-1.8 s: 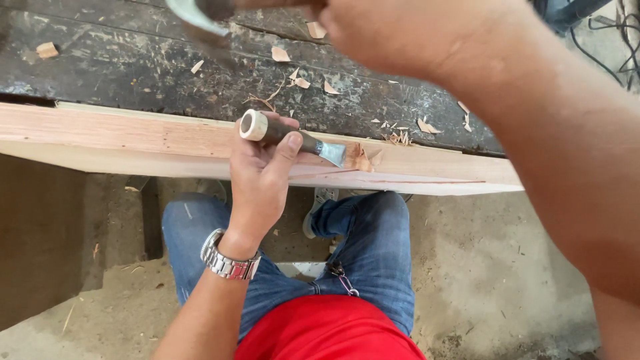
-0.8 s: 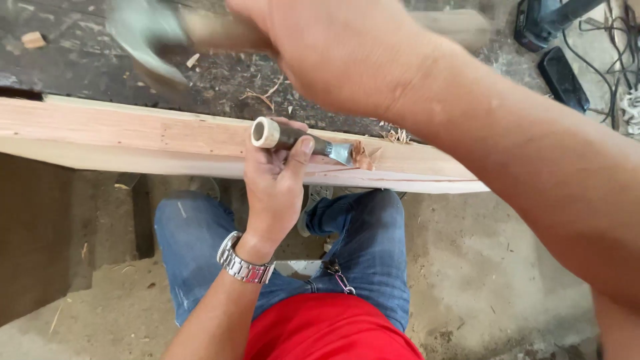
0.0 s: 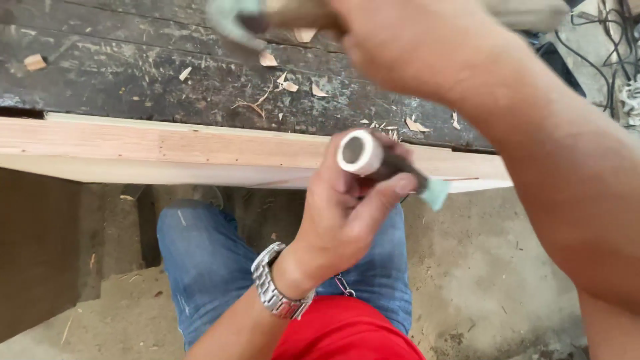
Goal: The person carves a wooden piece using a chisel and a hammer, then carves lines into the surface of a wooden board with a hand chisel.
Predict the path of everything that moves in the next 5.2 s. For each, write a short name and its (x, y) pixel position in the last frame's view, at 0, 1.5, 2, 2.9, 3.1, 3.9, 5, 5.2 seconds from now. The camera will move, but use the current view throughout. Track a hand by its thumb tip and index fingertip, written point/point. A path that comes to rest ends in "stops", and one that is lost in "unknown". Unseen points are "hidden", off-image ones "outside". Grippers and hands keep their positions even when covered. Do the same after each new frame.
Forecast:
wood-handled chisel with white cap: (392, 170) (301, 135) (341, 130) (421, 104) (420, 107) (353, 83) (417, 130) (418, 129)
claw hammer with wooden handle: (370, 12) (366, 9) (414, 38) (558, 101) (562, 94) (607, 89) (605, 102) (609, 103)
left hand: (384, 173)/(369, 141) (305, 124)/(297, 120) (366, 131)/(351, 120) (439, 127)/(436, 114) (436, 129)/(434, 114) (378, 108)/(383, 87) (434, 149)/(435, 132) (435, 150)/(438, 134)
right hand: (340, 36)/(328, 25) (345, 24)/(352, 15) (375, 57)/(360, 40) (516, 112)/(534, 112) (522, 103)/(535, 104) (533, 101)/(543, 103) (566, 120)/(565, 117) (568, 117)/(568, 115)

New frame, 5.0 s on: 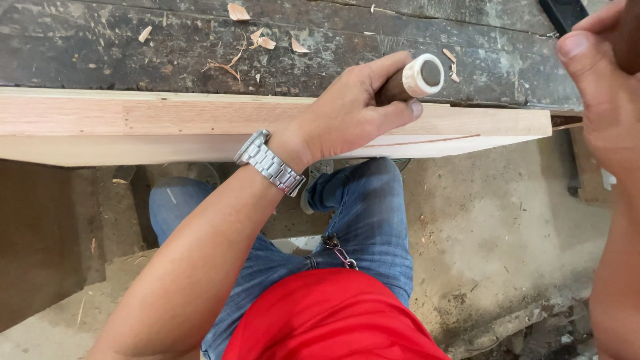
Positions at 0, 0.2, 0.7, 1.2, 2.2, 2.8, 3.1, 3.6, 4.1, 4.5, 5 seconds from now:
wood-handled chisel with white cap: (400, 87) (402, 87) (406, 92) (364, 60) (405, 95) (359, 52) (320, 15) (357, 23) (294, 45) (282, 53) (270, 74)
claw hammer with wooden handle: (628, 40) (631, 40) (616, 106) (621, 70) (606, 31) (567, 54) (483, 57) (467, 66) stops
left hand: (420, 109)/(421, 89) (421, 110)/(424, 91) (421, 115)/(427, 94) (384, 90)/(385, 66) (418, 119)/(426, 97) (392, 83)/(396, 54) (352, 18)/(345, 4) (341, 28)/outside (312, 105)/(274, 109) (310, 111)/(269, 104) (303, 114)/(244, 100)
right hand: (579, 66)/(577, 62) (582, 61)/(582, 60) (513, 84)/(525, 86) (574, 87)/(574, 82) (549, 97)/(550, 93) (506, 71)/(517, 69) (432, 55)/(454, 38) outside outside/(262, 14) (264, 1)/(241, 31) (241, 40)/(229, 70)

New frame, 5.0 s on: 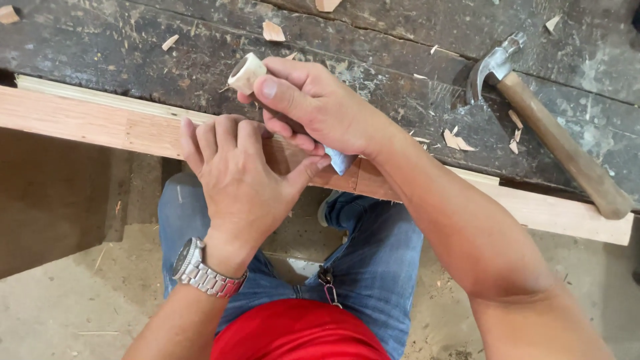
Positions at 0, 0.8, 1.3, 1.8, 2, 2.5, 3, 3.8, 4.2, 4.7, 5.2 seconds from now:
wood-handled chisel with white cap: (290, 116) (337, 85) (295, 112) (281, 122) (277, 125) (293, 109) (285, 116) (272, 144) (340, 102) (350, 66) (347, 87)
left hand: (323, 158)/(261, 132) (317, 178)/(268, 130) (314, 167)/(271, 142) (321, 171)/(265, 140) (323, 171)/(260, 138) (311, 168)/(265, 141) (310, 176)/(268, 140) (322, 182)/(245, 118) (324, 189)/(271, 131) (337, 144)/(289, 128) (341, 153)/(291, 133)
right hand: (260, 80)/(246, 102) (319, 52)/(291, 81) (274, 53)/(248, 64) (247, 78)/(234, 95) (242, 84)/(233, 102) (275, 49)/(255, 67) (267, 65)/(250, 79) (233, 116)/(230, 132) (327, 54)/(295, 97) outside/(336, 5) (354, 22)/(321, 31)

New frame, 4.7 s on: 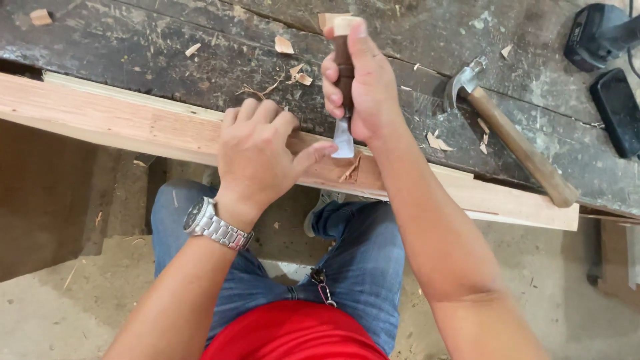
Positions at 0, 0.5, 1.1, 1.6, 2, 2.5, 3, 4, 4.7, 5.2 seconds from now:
wood-handled chisel with white cap: (344, 85) (342, 101) (346, 107) (440, 71) (348, 92) (346, 100) (343, 108) (379, 96) (351, 84) (342, 93)
left hand: (334, 148)/(292, 135) (337, 158)/(293, 139) (335, 166)/(292, 139) (366, 227)/(353, 184) (331, 152)/(292, 140) (332, 157)/(298, 136) (334, 164)/(298, 139) (332, 165)/(299, 139) (333, 143)/(291, 134) (330, 150)/(291, 133)
right hand: (367, 26)/(332, 36) (350, 49)/(320, 55) (352, 58)/(331, 72) (499, 8)/(446, 15) (367, 33)/(332, 42) (361, 48)/(331, 54) (355, 53)/(327, 64) (414, 34)/(365, 59) (375, 25)/(339, 42) (358, 32)/(326, 53)

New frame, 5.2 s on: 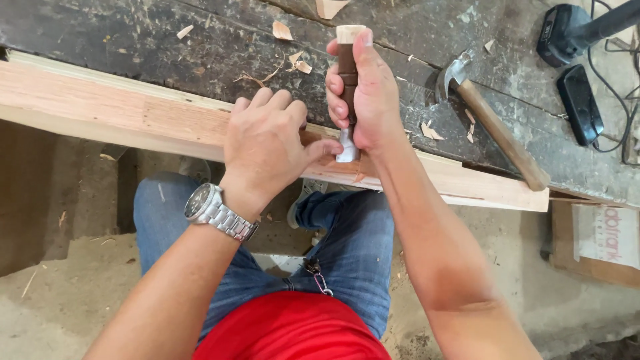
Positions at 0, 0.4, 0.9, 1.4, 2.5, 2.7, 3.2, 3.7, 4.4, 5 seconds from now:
wood-handled chisel with white cap: (349, 93) (349, 92) (455, 85) (422, 88) (423, 112) (427, 113) (352, 159) (297, 165) (322, 159) (322, 161)
left hand: (337, 150)/(297, 132) (336, 152)/(298, 133) (361, 166)/(338, 129) (342, 196)/(349, 172) (346, 171)/(363, 141) (343, 172)/(364, 147) (338, 176)/(331, 109) (299, 141)/(284, 101) (327, 149)/(318, 114) (324, 145)/(313, 114)
right hand: (370, 33)/(332, 52) (371, 29)/(332, 48) (501, 29)/(466, 50) (468, 36)/(425, 58) (452, 78)/(419, 84) (458, 71)/(418, 83) (320, 174)/(333, 154) (248, 172)/(269, 163) (273, 155)/(297, 147) (276, 154)/(297, 145)

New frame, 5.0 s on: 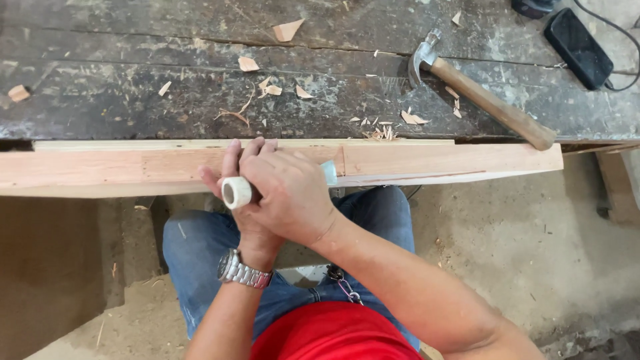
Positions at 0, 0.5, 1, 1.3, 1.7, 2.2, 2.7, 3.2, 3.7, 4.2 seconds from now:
wood-handled chisel with white cap: (278, 183) (282, 175) (287, 161) (292, 128) (381, 126) (400, 148) (402, 142) (398, 144) (362, 116) (291, 191)
left hand: (289, 166)/(271, 140) (293, 165)/(266, 145) (299, 165)/(266, 139) (302, 199)/(246, 171) (247, 185)/(238, 177) (243, 180)/(242, 175) (244, 179)/(240, 172) (240, 178)/(235, 170) (272, 200)/(274, 200) (278, 168)/(252, 133)
right hand: (232, 189)/(248, 175) (236, 188)/(253, 173) (243, 168)/(260, 155) (252, 126)/(279, 117) (363, 86)/(355, 88) (394, 111)/(378, 109) (398, 106)/(381, 105) (394, 108)/(377, 105) (329, 126)/(329, 112) (256, 208)/(264, 202)

